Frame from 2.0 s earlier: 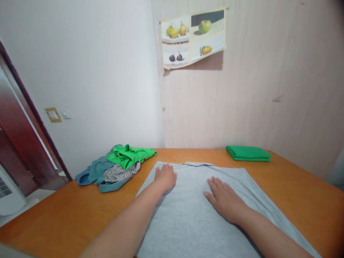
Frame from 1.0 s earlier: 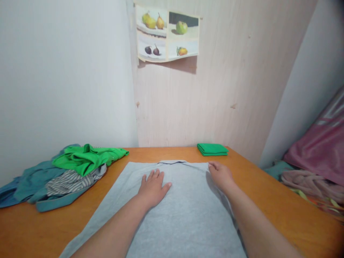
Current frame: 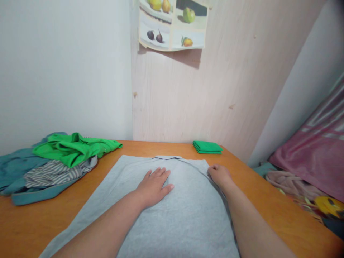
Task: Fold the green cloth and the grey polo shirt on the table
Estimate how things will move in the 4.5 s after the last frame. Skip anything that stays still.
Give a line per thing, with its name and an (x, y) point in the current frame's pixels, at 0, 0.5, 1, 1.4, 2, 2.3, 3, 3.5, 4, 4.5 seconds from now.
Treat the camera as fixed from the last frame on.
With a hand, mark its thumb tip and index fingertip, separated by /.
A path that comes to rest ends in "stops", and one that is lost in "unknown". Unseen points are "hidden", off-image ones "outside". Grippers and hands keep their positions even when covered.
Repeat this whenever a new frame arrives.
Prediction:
right hand: (210, 170)/(208, 174) (206, 169)/(205, 168) (210, 167)/(207, 165) (210, 164)/(209, 161) (226, 156)/(224, 157) (218, 175)/(223, 182) (219, 182)/(221, 185) (223, 187)/(224, 188) (212, 191)/(212, 182) (199, 182)/(201, 174)

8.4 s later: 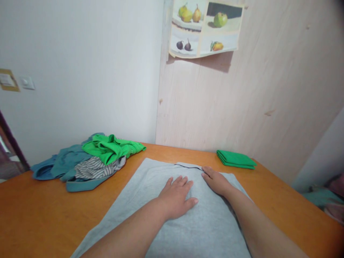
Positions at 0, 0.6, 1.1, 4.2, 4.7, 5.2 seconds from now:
grey polo shirt: (179, 199) (179, 199) (179, 199) (191, 224) (189, 221) (197, 196)
right hand: (203, 174)/(201, 168) (210, 172)/(211, 168) (214, 171)/(214, 171) outside/(285, 238) unknown

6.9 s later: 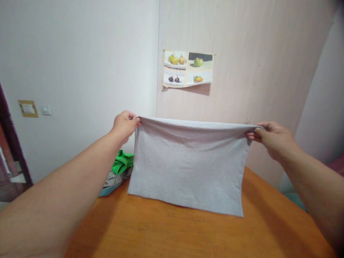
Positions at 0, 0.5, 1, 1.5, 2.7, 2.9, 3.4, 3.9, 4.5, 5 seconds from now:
grey polo shirt: (189, 163) (185, 196) (184, 209) (183, 218) (181, 217) (181, 217) (175, 214) (175, 213) (176, 216) (177, 217)
left hand: (140, 120)/(138, 119) (123, 206)/(124, 208) (108, 239)/(110, 240) (123, 206)/(122, 211) (141, 190)/(143, 188) (143, 185)/(145, 184) (146, 185)/(148, 182) (152, 188)/(154, 186) (152, 203)/(157, 196) (150, 191)/(151, 185)
right hand: (254, 131)/(253, 127) (272, 223)/(265, 216) outside/(279, 257) unknown

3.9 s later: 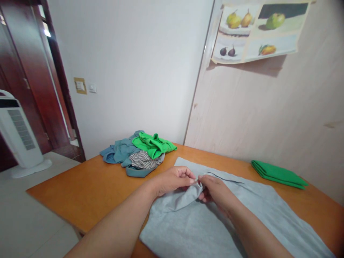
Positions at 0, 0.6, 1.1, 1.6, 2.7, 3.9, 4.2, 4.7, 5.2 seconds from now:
grey polo shirt: (215, 216) (214, 219) (215, 220) (215, 220) (218, 225) (212, 217) (213, 218) (214, 221) (220, 224)
left hand: (196, 183)/(195, 181) (192, 199)/(194, 191) (187, 184)/(187, 177) (198, 201)/(191, 202) (188, 216)/(185, 206) (158, 223)/(163, 209) (161, 226)/(164, 213) (166, 196)/(167, 198) (176, 187)/(176, 180)
right hand: (199, 177)/(197, 185) (209, 186)/(209, 194) (213, 189)/(204, 177) (212, 177)/(207, 173) (221, 180)/(222, 178) (180, 171)/(182, 173) (186, 166)/(187, 165) (201, 200)/(199, 201) (198, 236)/(192, 209)

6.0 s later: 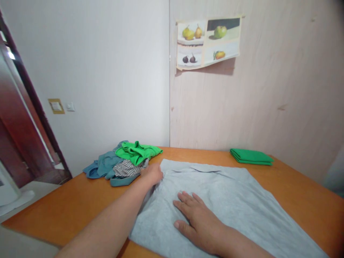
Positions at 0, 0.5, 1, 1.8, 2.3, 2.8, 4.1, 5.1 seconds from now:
grey polo shirt: (203, 206) (203, 204) (204, 199) (208, 203) (208, 201) hidden (209, 198) (209, 199)
left hand: (161, 173)/(161, 172) (190, 165)/(185, 166) (192, 162)/(192, 163) (198, 161)/(196, 161) (210, 174)/(208, 173) unknown
right hand: (178, 227)/(173, 203) (182, 214)/(179, 207) (184, 210)/(181, 205) (194, 192)/(190, 185) (206, 187)/(203, 175) (236, 158)/(231, 153) (253, 180)/(253, 180) (259, 183)/(258, 182)

